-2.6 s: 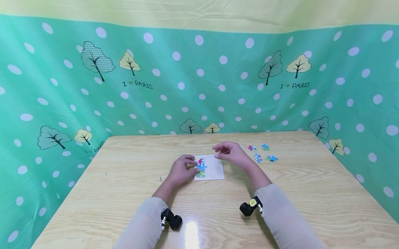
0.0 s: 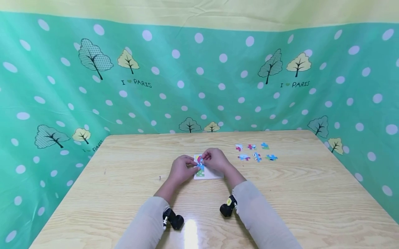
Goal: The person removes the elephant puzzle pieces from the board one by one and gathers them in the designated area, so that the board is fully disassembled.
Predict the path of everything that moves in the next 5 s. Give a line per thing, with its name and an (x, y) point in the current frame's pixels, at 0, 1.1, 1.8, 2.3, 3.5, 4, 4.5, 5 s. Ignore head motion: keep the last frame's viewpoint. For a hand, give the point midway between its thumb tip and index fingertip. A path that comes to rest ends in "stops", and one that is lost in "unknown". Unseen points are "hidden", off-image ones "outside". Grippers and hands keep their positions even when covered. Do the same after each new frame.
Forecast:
red and yellow puzzle piece: (199, 159) (214, 157) (226, 159) (234, 162) (246, 169) stops
right hand: (201, 162) (215, 160) (228, 161) (235, 164) (250, 173) (250, 171) (248, 165) (236, 162)

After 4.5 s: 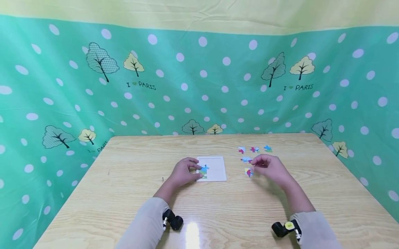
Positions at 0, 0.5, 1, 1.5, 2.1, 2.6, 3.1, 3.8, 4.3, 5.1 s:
light blue puzzle piece: (204, 169) (204, 169) (204, 169) (204, 169) (204, 169) (203, 169) (203, 168) (204, 166) (209, 165) (218, 165)
right hand: (251, 167) (239, 164) (225, 163) (212, 164) (204, 168) (203, 169) (204, 167) (207, 164) (209, 163) (219, 163)

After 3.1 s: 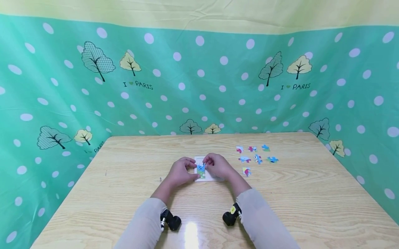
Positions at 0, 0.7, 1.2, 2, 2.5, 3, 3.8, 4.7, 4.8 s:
light blue puzzle piece: (201, 167) (202, 165) (206, 165) (216, 165) (223, 164) (235, 163) (256, 163) (262, 171) (262, 171)
right hand: (202, 167) (205, 163) (207, 163) (217, 163) (225, 164) (236, 163) (258, 165) (265, 173) (264, 172)

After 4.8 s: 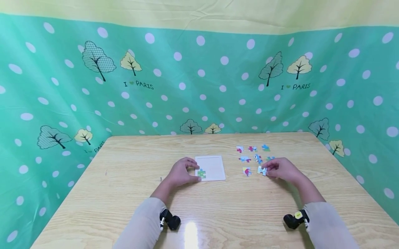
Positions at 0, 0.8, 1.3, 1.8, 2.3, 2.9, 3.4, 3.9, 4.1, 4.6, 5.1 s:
right hand: (264, 172) (265, 171) (264, 166) (256, 166) (244, 165) (224, 164) (208, 168) (202, 174) (202, 174) (201, 175) (204, 170)

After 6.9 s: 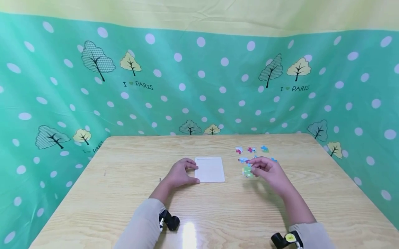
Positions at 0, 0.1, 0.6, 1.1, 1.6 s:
green puzzle piece: (247, 171) (253, 171) (269, 172) (277, 171) (278, 173)
right hand: (249, 167) (253, 167) (271, 168) (279, 167) (281, 171)

